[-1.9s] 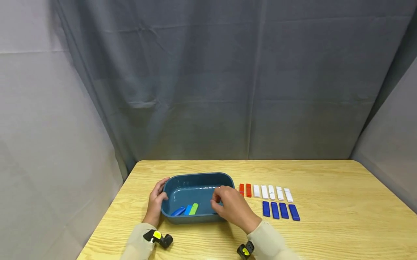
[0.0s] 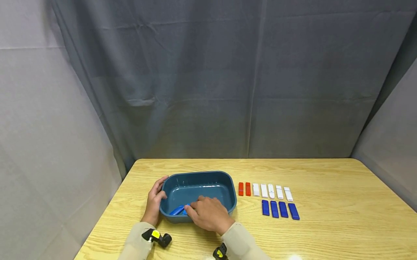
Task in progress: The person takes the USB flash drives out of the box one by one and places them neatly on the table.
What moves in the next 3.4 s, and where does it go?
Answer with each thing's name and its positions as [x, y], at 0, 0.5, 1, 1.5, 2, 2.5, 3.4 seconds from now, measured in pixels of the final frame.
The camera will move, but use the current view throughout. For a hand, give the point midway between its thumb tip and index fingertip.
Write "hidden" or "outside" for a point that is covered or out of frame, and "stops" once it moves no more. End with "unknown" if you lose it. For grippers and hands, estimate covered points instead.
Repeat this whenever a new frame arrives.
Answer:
green USB flash drive: hidden hidden [199, 205] [199, 201] [198, 201] [199, 196] [224, 191]
right hand: [194, 207] [194, 209] [198, 207] [201, 202] [202, 200] [202, 192] [225, 190]

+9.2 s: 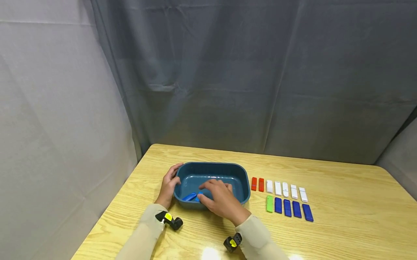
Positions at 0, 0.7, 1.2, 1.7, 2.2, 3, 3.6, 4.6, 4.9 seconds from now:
right hand: [204, 191] [197, 195] [197, 197] [198, 199] [198, 200] [198, 200] [198, 199] [200, 202] [201, 204]

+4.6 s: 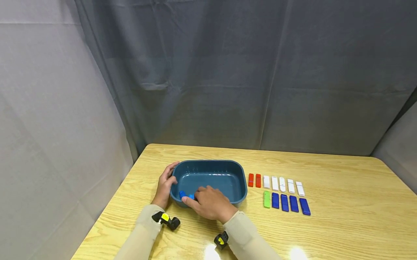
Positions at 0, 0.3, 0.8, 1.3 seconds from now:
light blue USB flash drive: [192, 196] [193, 195] [195, 196] [200, 183]
right hand: [197, 201] [198, 203] [200, 202] [204, 187]

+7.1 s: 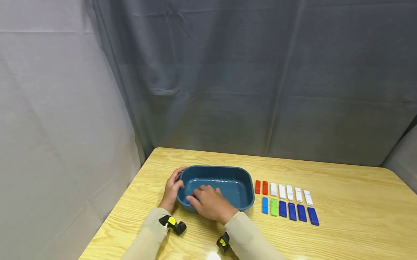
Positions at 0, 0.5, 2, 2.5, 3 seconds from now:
right hand: [196, 196] [191, 198] [195, 206] [196, 204] [201, 202]

